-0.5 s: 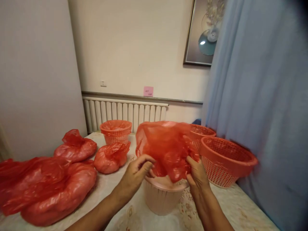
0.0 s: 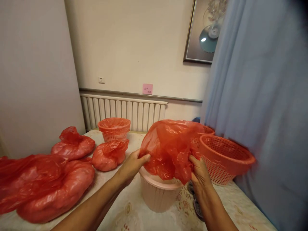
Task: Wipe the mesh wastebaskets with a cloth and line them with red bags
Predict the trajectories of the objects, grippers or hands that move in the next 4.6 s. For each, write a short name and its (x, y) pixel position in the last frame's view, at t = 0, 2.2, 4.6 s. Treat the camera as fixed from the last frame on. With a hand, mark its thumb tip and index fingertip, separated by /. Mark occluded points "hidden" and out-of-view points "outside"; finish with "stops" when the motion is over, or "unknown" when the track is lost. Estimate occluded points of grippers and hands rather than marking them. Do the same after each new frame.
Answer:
thin red plastic bag: (170, 149) (165, 180) (182, 183)
left hand: (153, 156)/(153, 152) outside/(178, 218) (155, 134)/(157, 135)
right hand: (184, 152)/(185, 142) (170, 157)/(173, 163) (189, 149)/(187, 149)

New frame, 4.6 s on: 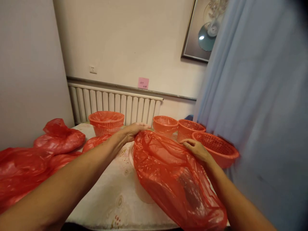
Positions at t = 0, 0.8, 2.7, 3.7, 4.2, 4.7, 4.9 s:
thin red plastic bag: (174, 176) (164, 174) hidden (154, 158) (157, 159) stops
left hand: (149, 128)/(152, 130) (142, 138)/(140, 137) unknown
right hand: (183, 144)/(180, 144) (173, 150)/(174, 155) unknown

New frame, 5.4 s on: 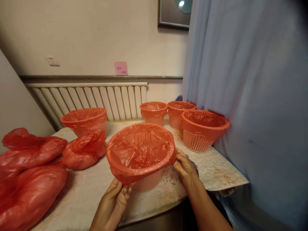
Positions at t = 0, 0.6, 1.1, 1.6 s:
left hand: (125, 183)/(123, 170) (118, 181)/(117, 178) (123, 175)/(113, 160) (111, 175)/(108, 166)
right hand: (171, 154)/(172, 148) (174, 154)/(174, 151) (175, 156)/(171, 145) (178, 154)/(177, 143)

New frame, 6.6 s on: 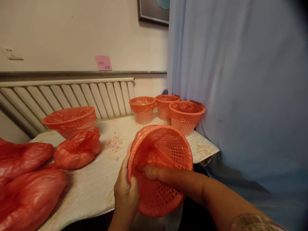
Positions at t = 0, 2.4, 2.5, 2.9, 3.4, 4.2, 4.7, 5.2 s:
thin red plastic bag: (159, 168) (148, 163) (143, 158) (133, 143) (125, 142) (127, 139) (128, 136) (129, 137)
white mesh wastebasket: (159, 170) (148, 165) (144, 160) (133, 146) (126, 148) (129, 145) (131, 141) (131, 141)
left hand: (133, 175)/(128, 153) (117, 171)/(111, 151) (115, 166)/(109, 146) (107, 149)/(106, 134) (92, 150)/(91, 146) (130, 152)/(130, 153) stops

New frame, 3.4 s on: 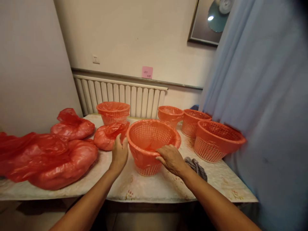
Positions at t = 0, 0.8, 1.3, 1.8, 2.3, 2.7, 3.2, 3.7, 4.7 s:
thin red plastic bag: (152, 142) (154, 140) (155, 138) (156, 138) (157, 139) (159, 139) stops
white mesh wastebasket: (151, 148) (155, 146) (157, 143) (158, 143) (158, 144) stops
left hand: (127, 138)/(127, 135) (155, 152)/(153, 153) (154, 152)/(154, 151) (155, 153)/(154, 152) (157, 153)/(155, 152) (159, 157)/(158, 158) (148, 156)/(145, 155) (148, 158)/(146, 156) (141, 141)/(139, 148)
right hand: (155, 158)/(158, 156) (180, 150)/(180, 150) (176, 147)/(173, 147) (175, 154)/(174, 152) (186, 154)/(185, 150) (165, 157)/(162, 155) (171, 155)/(168, 155) (170, 159)/(169, 155) (171, 155)/(170, 151)

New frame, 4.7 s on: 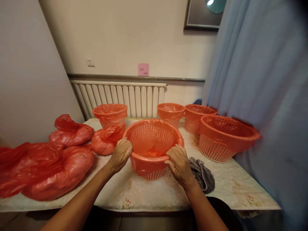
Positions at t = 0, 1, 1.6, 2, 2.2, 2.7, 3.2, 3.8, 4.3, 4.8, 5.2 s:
thin red plastic bag: (153, 144) (156, 143) (158, 143) (159, 143) (160, 144) (161, 143) (160, 143) (161, 143) (161, 143) (162, 144) (164, 145)
white mesh wastebasket: (153, 150) (156, 150) (157, 150) (159, 149) (160, 150) (161, 149) (161, 149) (162, 149) (162, 149) (162, 151) (164, 151)
left hand: (132, 146)/(131, 154) (141, 156)/(143, 156) (153, 165)/(155, 163) (145, 154)/(143, 157) (145, 153)/(148, 150) (159, 159)/(156, 160) (154, 159)/(152, 162) (154, 159)/(152, 162) (154, 159)/(152, 162) (142, 150)/(140, 157) (161, 166)/(161, 164)
right hand: (166, 161)/(165, 156) (167, 160)/(166, 157) (159, 166)/(159, 163) (174, 160)/(174, 153) (168, 161)/(169, 159) (176, 159)/(175, 153) (192, 153)/(185, 156) (188, 159)/(185, 153) (195, 157)/(196, 158) (180, 158)/(177, 155) (170, 163)/(169, 161)

